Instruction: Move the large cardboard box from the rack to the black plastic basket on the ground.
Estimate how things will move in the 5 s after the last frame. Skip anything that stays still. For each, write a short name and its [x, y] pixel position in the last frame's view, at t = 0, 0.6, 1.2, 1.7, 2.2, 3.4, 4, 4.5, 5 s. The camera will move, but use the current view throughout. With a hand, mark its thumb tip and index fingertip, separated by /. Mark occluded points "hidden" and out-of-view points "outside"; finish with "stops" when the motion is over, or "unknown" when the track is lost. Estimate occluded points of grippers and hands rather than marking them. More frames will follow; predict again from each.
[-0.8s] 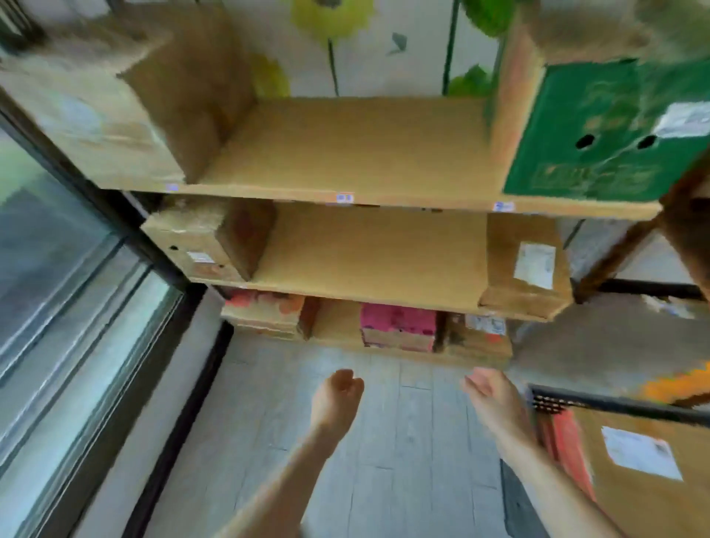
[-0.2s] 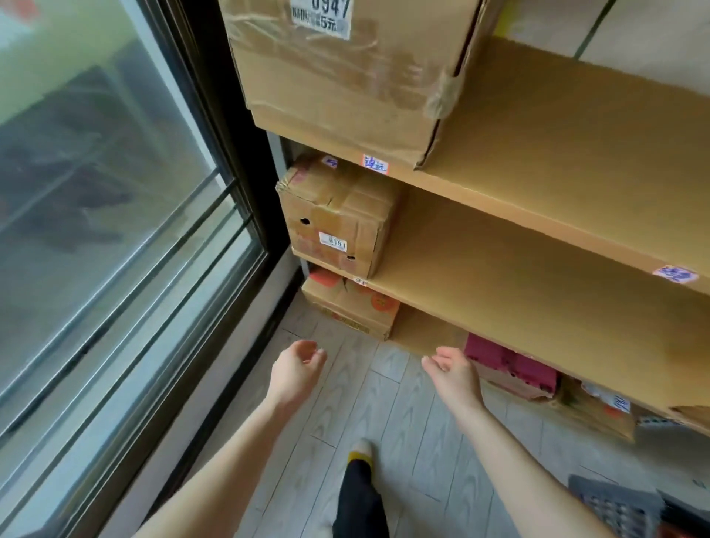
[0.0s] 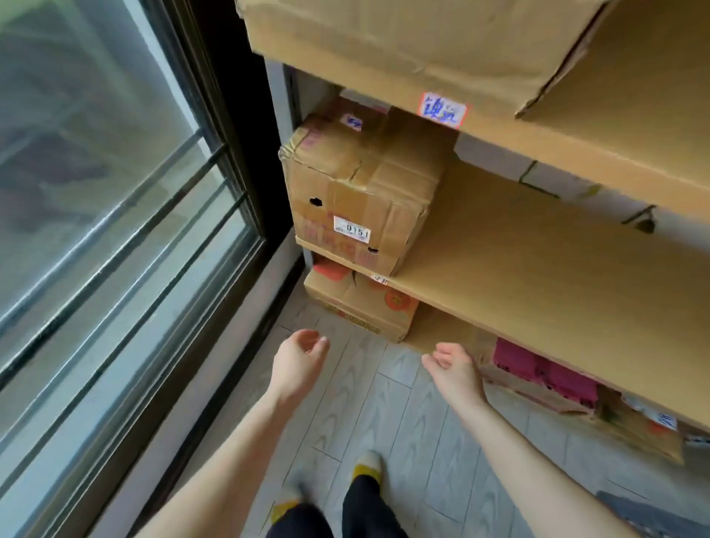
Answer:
brown cardboard noodle box with yellow lettering: [362, 297] [366, 275] [367, 288] [365, 291] [355, 297] [397, 297] [386, 306] [387, 301] [380, 316]
left hand: [325, 335]/[318, 330] [313, 283]/[313, 290] [319, 293]/[318, 296] [311, 291]/[304, 277] [331, 299]/[335, 295] [350, 310]/[330, 303] [348, 312]/[328, 302] [352, 285]/[337, 278] [350, 287]/[336, 284]
right hand: [424, 356]/[433, 344] [401, 313]/[404, 308] [413, 325]/[415, 317] [413, 336]/[413, 323] [376, 315]/[365, 310] [437, 357]/[434, 344] [428, 365]/[424, 359] [444, 320]/[444, 321] [443, 317]/[438, 321]

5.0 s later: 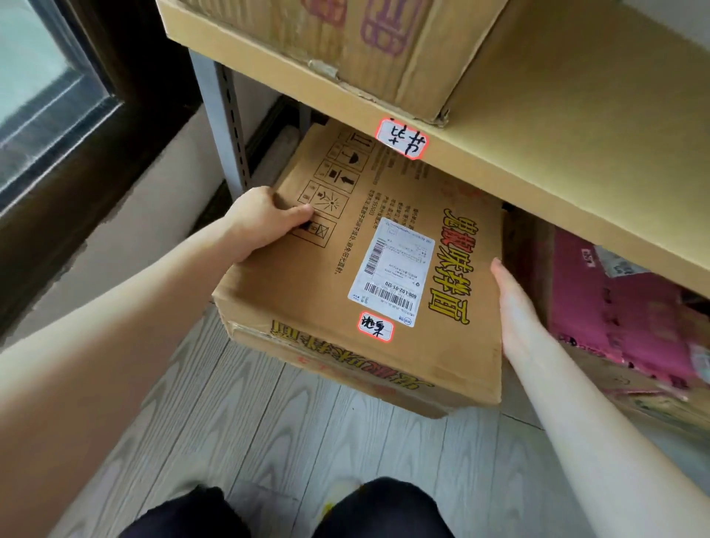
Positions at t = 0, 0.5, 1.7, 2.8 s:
brown cardboard noodle box with yellow lettering: [366, 266] [360, 413] hidden [362, 197]
left hand: [315, 200]/[286, 203] [200, 340]/[154, 367] unknown
right hand: [490, 258]/[471, 269] [552, 360]/[532, 363] unknown

